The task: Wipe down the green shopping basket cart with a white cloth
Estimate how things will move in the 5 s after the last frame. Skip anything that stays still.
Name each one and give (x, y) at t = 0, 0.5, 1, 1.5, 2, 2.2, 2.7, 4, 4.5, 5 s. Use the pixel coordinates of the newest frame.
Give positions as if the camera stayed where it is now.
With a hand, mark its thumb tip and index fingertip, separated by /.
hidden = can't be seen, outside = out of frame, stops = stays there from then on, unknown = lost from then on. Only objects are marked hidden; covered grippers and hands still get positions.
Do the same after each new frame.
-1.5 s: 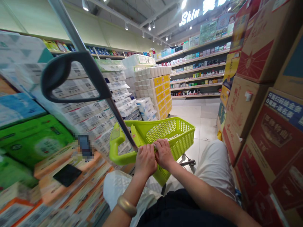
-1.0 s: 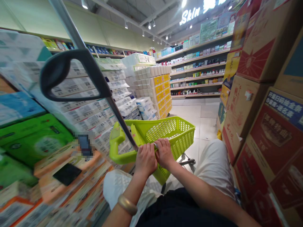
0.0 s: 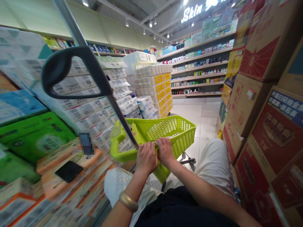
white cloth: (157, 144) (157, 144) (160, 142) (165, 140) (165, 141) (157, 143) (156, 143) (160, 144) (157, 144) (157, 144)
right hand: (161, 145)/(156, 143) (161, 145)/(156, 142) (163, 144)/(158, 142) (166, 143)/(161, 141) (167, 143)/(162, 140) (160, 146)/(154, 143) (158, 146)/(153, 143) (163, 146)/(158, 142) (161, 147)/(155, 142) (161, 147)/(155, 143)

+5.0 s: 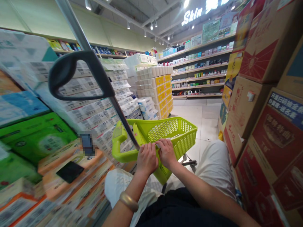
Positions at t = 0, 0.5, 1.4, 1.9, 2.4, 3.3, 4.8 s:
white cloth: (158, 145) (160, 144) (166, 141) (166, 142) (167, 141) (159, 144) (158, 145)
right hand: (162, 148)/(155, 143) (164, 146)/(159, 142) (167, 144)/(162, 141) (169, 144)/(163, 141) (170, 143)/(164, 140) (162, 148)/(156, 143) (163, 147)/(156, 143)

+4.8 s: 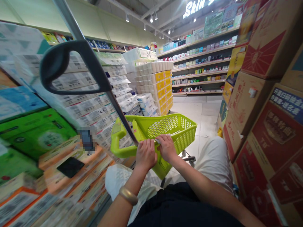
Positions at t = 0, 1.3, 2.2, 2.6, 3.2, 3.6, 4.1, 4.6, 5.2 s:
white cloth: (158, 141) (163, 139) (158, 142) (166, 138) (166, 138) (164, 139) (164, 139) (159, 141) (169, 139)
left hand: (154, 152)/(154, 142) (153, 152)/(153, 141) (153, 152)/(154, 142) (153, 152)/(153, 142) (153, 152)/(154, 141) (153, 153)/(153, 141) (146, 151)/(148, 141) (152, 151)/(152, 140) (154, 154)/(153, 141)
right hand: (162, 143)/(156, 139) (167, 142)/(160, 138) (162, 145)/(156, 139) (169, 140)/(163, 137) (168, 141)/(162, 138) (167, 142)/(161, 138) (168, 143)/(162, 138) (163, 147)/(157, 140) (172, 143)/(167, 138)

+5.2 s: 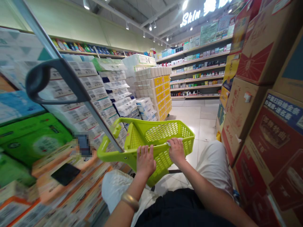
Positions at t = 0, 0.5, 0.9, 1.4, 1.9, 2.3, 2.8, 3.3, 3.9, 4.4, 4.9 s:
white cloth: (169, 144) (170, 145) (158, 148) (157, 148) (157, 148) (168, 145) (168, 145) (161, 147) (159, 147) (158, 147) (161, 146)
left hand: (153, 159)/(152, 146) (153, 160)/(153, 147) (153, 159)/(153, 147) (153, 159)/(153, 147) (154, 159)/(153, 147) (154, 160)/(154, 147) (153, 160)/(153, 147) (154, 160)/(153, 147) (153, 160)/(153, 146) (153, 159)/(153, 146) (156, 154)/(154, 146)
right hand: (171, 148)/(166, 142) (173, 148)/(167, 143) (164, 154)/(157, 146) (161, 155)/(156, 147) (162, 153)/(157, 146) (171, 149)/(165, 143) (171, 149)/(165, 143) (166, 152)/(159, 145) (165, 152)/(158, 145) (162, 153)/(156, 145) (164, 151)/(159, 144)

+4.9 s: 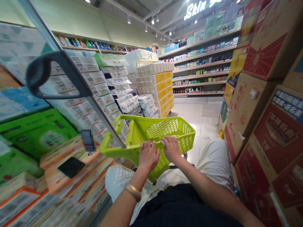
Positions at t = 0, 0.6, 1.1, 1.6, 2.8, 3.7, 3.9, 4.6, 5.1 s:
white cloth: (163, 142) (163, 142) (169, 140) (170, 140) (165, 141) (161, 143) (160, 143) (168, 141) (184, 136)
left hand: (158, 149)/(155, 142) (158, 151)/(155, 142) (157, 152)/(155, 142) (156, 152)/(155, 142) (156, 154)/(155, 142) (155, 153)/(155, 142) (155, 154)/(155, 142) (155, 154)/(155, 142) (149, 151)/(150, 141)
right hand: (166, 147)/(161, 140) (167, 145)/(161, 140) (172, 143)/(166, 139) (173, 143)/(167, 138) (170, 145)/(163, 139) (165, 147)/(159, 141) (165, 148)/(158, 141) (171, 144)/(165, 139) (187, 140)/(182, 134)

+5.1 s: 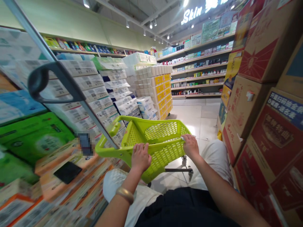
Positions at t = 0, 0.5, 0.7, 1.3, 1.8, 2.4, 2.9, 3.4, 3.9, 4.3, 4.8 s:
green shopping basket cart: (148, 139) (144, 141) (144, 141) (143, 143) (144, 142) (144, 143) (144, 145) stops
white cloth: (183, 138) (180, 142) (177, 143) (170, 147) (164, 148) (160, 148) (166, 147) (180, 144) (181, 145) (167, 149) (167, 148)
left hand: (148, 154)/(149, 144) (161, 155)/(161, 140) (160, 156)/(160, 142) (159, 160)/(159, 144) (160, 160)/(160, 144) (157, 160)/(157, 146) (161, 162)/(160, 146) (163, 163)/(163, 146) stops
right hand: (186, 142)/(181, 137) (183, 146)/(178, 139) (181, 148)/(176, 141) (174, 152)/(169, 144) (169, 155)/(163, 145) (163, 154)/(158, 145) (168, 153)/(165, 145) (181, 149)/(177, 142) (184, 150)/(179, 142) (172, 155)/(166, 146) (172, 155)/(167, 146)

